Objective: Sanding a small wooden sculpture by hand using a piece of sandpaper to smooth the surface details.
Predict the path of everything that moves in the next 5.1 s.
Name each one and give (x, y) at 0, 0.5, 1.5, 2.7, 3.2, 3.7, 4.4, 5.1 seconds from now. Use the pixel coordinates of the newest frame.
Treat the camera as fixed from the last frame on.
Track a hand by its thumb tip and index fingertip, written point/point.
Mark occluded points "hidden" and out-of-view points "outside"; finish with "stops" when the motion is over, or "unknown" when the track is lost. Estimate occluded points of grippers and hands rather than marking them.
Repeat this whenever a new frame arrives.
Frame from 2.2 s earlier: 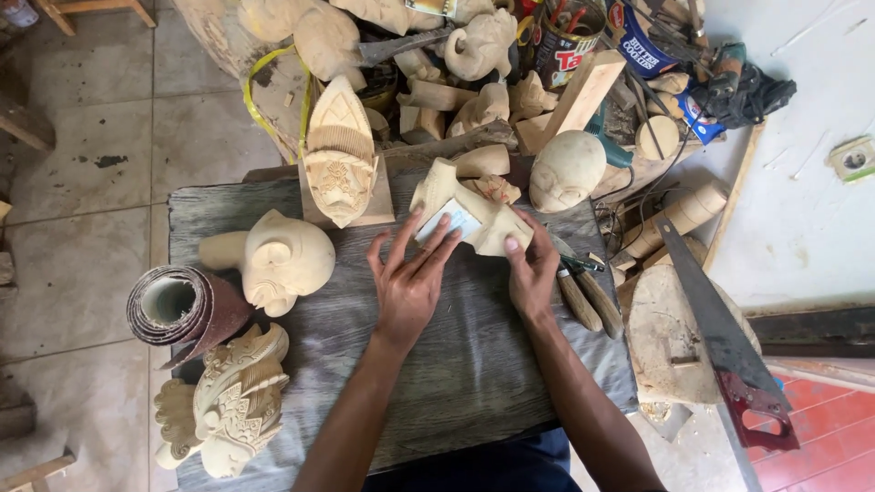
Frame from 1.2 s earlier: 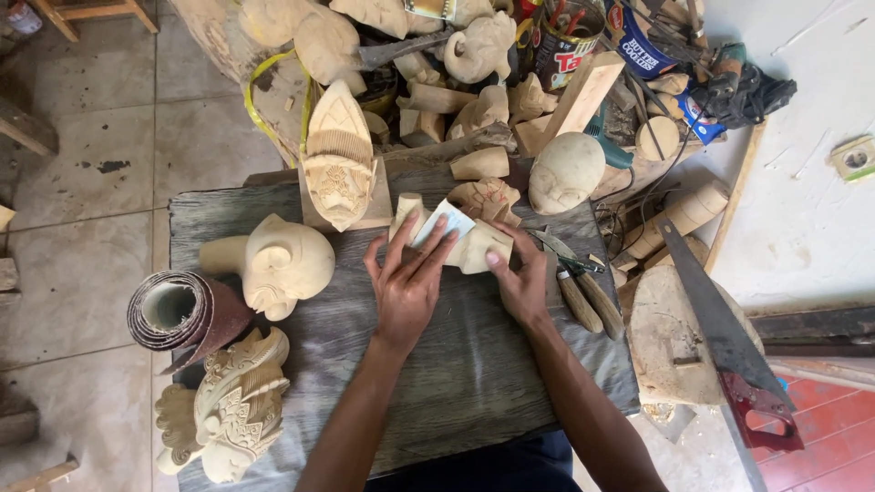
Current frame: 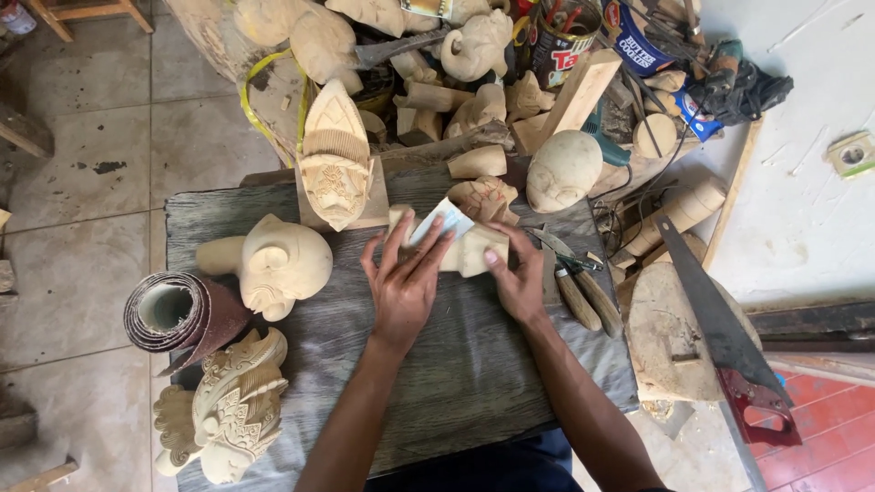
right hand: (484, 249)/(485, 218) (501, 252)/(502, 227) (474, 276)/(483, 229) (473, 266)/(484, 222) (474, 269)/(479, 227) (469, 267)/(473, 225) (474, 264)/(480, 224) (473, 264)/(483, 223)

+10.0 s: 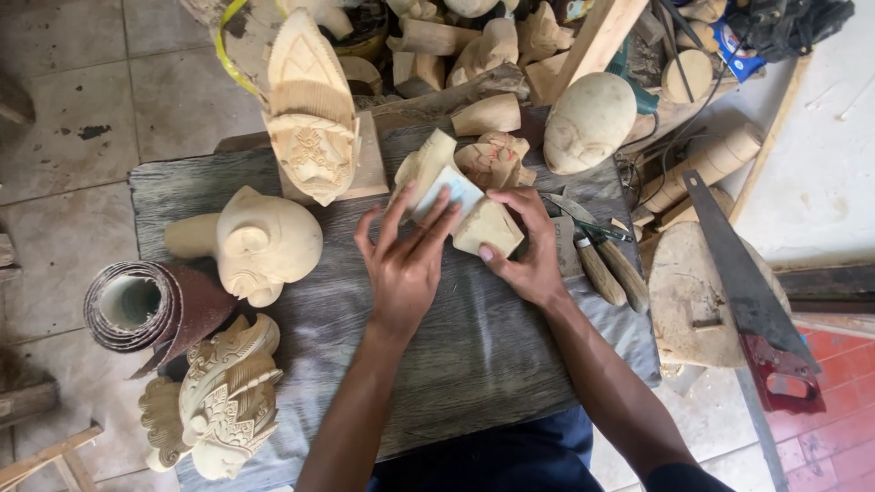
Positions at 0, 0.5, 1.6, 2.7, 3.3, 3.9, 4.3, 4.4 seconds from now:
small carved wooden torso: (459, 200) (459, 203) (467, 197) (464, 198) (458, 197) (464, 185) (442, 190) (440, 191)
small pale blue sandpaper piece: (448, 197) (443, 192) (448, 193) (444, 194) (438, 189) (453, 169) (424, 166) (421, 162)
left hand: (445, 223)/(460, 208) (440, 224)/(451, 210) (448, 222)/(459, 208) (444, 223)/(453, 209) (439, 227)/(442, 212) (476, 247)/(439, 179) (468, 247)/(414, 177) (463, 241)/(410, 170)
right hand: (481, 245)/(491, 193) (483, 247)/(489, 196) (491, 245)/(503, 194) (485, 243)/(494, 190) (487, 246)/(499, 196) (481, 250)/(505, 198) (467, 262)/(477, 212) (470, 258)/(480, 204)

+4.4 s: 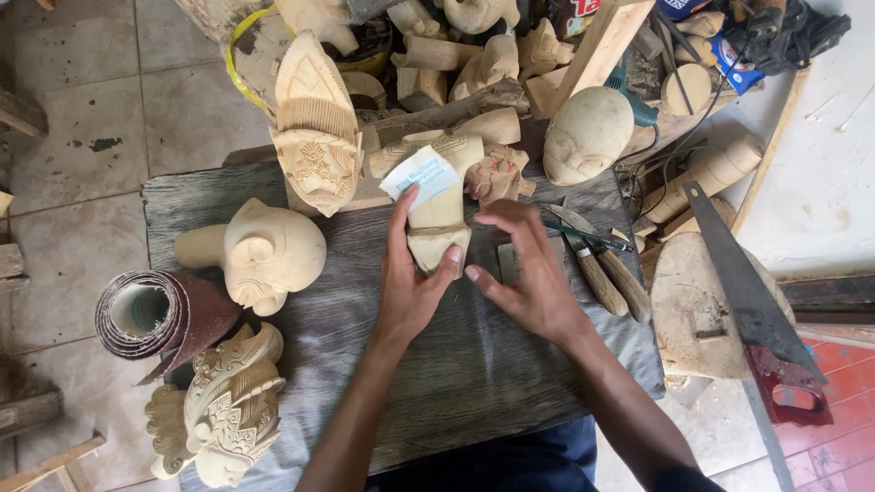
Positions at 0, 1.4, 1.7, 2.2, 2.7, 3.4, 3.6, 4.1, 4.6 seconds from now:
small pale blue sandpaper piece: (420, 175) (461, 194) (462, 194) (477, 169) (466, 185) (481, 165) (456, 195) (460, 191) (483, 166)
left hand: (461, 251)/(409, 182) (451, 257)/(410, 216) (451, 256)/(423, 218) (446, 249)/(413, 210) stops
right hand: (468, 267)/(477, 215) (474, 222)/(461, 209) (472, 222)/(459, 208) (491, 201)/(479, 181) (471, 218)/(460, 200) (495, 197)/(477, 178) (468, 226)/(453, 208) (468, 225)/(454, 205) (495, 199)/(480, 177)

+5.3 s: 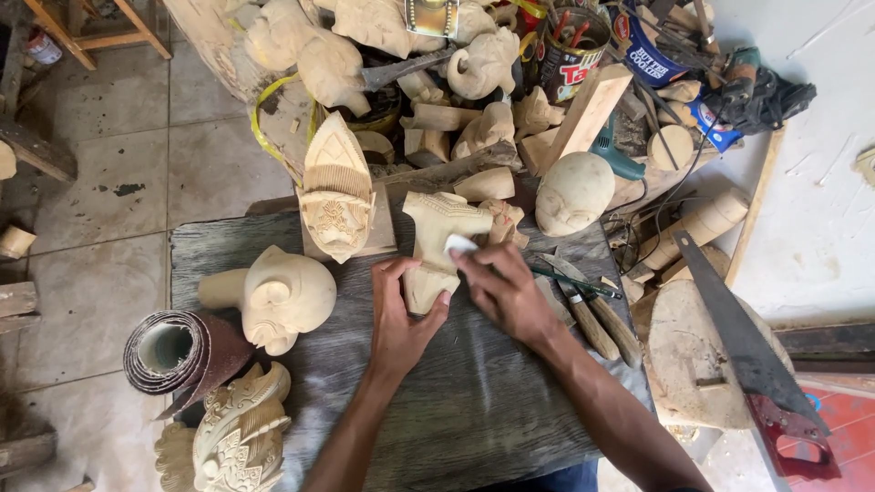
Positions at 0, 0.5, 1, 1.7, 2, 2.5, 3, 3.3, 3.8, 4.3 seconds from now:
small pale blue sandpaper piece: (459, 246) (476, 221) (468, 235) (481, 223) (478, 225) (471, 235) (456, 256) (456, 255) (465, 240) (453, 253)
right hand: (469, 276)/(455, 259) (484, 253)/(469, 235) (476, 263)/(463, 246) (490, 254)/(477, 235) (484, 257)/(472, 240) (479, 265)/(469, 247) (467, 281)/(453, 267) (469, 285)/(454, 267) (466, 271)/(452, 249) (471, 277)/(451, 263)

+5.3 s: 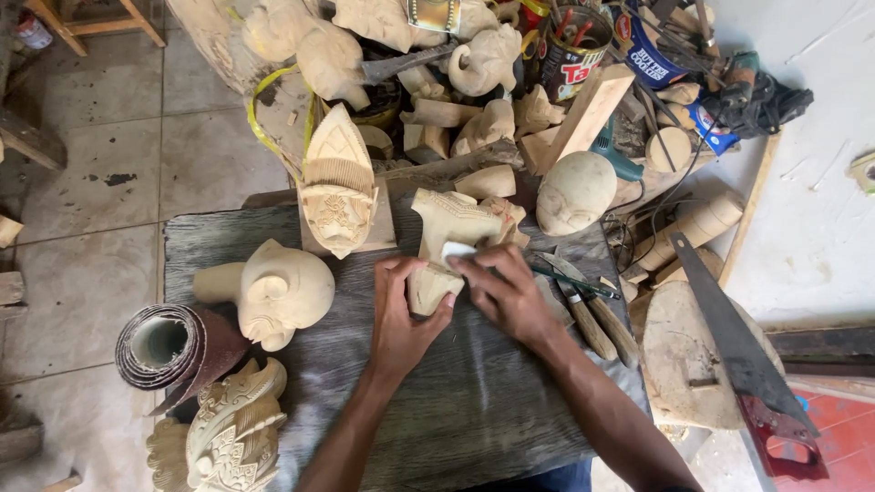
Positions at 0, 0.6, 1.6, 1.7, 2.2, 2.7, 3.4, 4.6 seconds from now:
small carved wooden torso: (440, 247) (439, 248) (438, 249) (438, 248) (438, 249) (447, 249) (457, 259) (442, 248)
small pale blue sandpaper piece: (457, 251) (460, 247) (466, 242) (488, 221) (471, 236) (480, 230) (492, 225) (471, 241)
left hand: (450, 299)/(423, 264) (449, 300)/(422, 264) (445, 297)/(418, 261) (444, 297)/(417, 261) (448, 300)/(421, 265) (456, 303)/(432, 270) (464, 309)/(448, 281) (445, 298)/(426, 271)
right hand: (475, 275)/(456, 264) (472, 276)/(455, 261) (474, 271)/(459, 254) (497, 252)/(481, 233) (477, 270)/(465, 248) (489, 261)/(474, 242) (504, 253)/(486, 236) (482, 266)/(463, 252)

